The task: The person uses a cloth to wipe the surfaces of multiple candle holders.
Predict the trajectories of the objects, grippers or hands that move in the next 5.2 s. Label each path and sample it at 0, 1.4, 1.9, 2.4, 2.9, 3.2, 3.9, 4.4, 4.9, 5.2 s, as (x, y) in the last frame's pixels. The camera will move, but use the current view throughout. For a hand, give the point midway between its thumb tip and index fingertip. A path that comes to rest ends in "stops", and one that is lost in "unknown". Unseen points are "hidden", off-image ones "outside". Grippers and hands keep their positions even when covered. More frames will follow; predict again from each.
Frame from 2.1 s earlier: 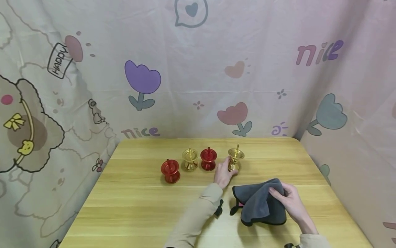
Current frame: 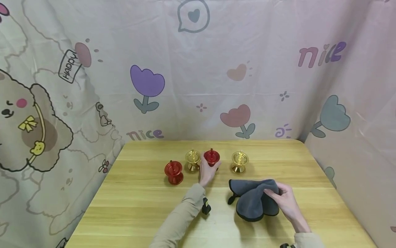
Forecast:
red candle holder: (212, 160) (221, 177) (215, 179) (218, 181) (218, 183) stops
gray cleaning cloth: (254, 198) (242, 182) (233, 189) (235, 191) (236, 193) (235, 195) (237, 193) (235, 196) stops
left hand: (208, 157) (222, 170) (221, 172) (222, 174) (223, 176) (224, 176) stops
right hand: (259, 188) (238, 167) (224, 168) (227, 169) (227, 171) (226, 172) (233, 164) (227, 173) (231, 169) (231, 170)

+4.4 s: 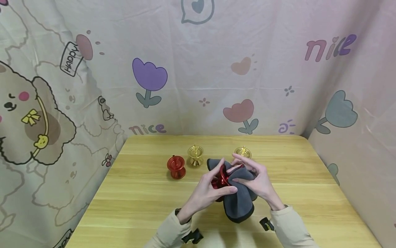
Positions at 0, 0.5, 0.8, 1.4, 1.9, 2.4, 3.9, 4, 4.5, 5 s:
gray cleaning cloth: (238, 192) (241, 192) (241, 192) (240, 193) (235, 190) (236, 186) (242, 179) (244, 179) (241, 178) (237, 177)
left hand: (228, 173) (228, 174) (228, 175) (225, 173) (221, 171) (222, 171) (222, 183) (221, 182) (218, 181) (217, 181)
right hand: (230, 170) (234, 165) (234, 166) (231, 176) (228, 186) (230, 183) (236, 174) (236, 174) (234, 173) (232, 172)

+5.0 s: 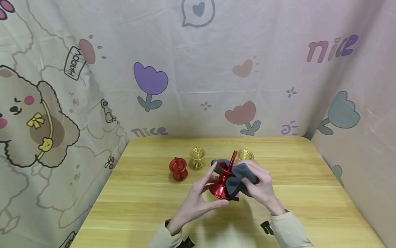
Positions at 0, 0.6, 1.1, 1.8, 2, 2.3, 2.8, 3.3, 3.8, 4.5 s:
gray cleaning cloth: (239, 179) (240, 181) (242, 181) (240, 181) (241, 183) (241, 183) (242, 184) (243, 184) (234, 188) (236, 191)
right hand: (233, 175) (233, 177) (234, 177) (234, 178) (233, 178) (233, 178) (235, 179) (239, 177) (229, 185) (233, 184)

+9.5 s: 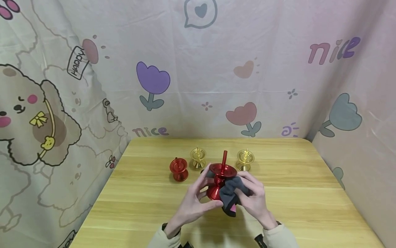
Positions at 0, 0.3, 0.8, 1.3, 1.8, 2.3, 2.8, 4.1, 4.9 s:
red candle holder: (220, 180) (219, 179) (215, 174) (217, 174) (215, 175) stops
gray cleaning cloth: (232, 192) (232, 193) (228, 200) (233, 194) (232, 193) stops
left hand: (213, 184) (212, 183) (207, 178) (209, 177) (208, 177) (210, 177) stops
right hand: (228, 184) (229, 186) (223, 194) (228, 189) (226, 188) stops

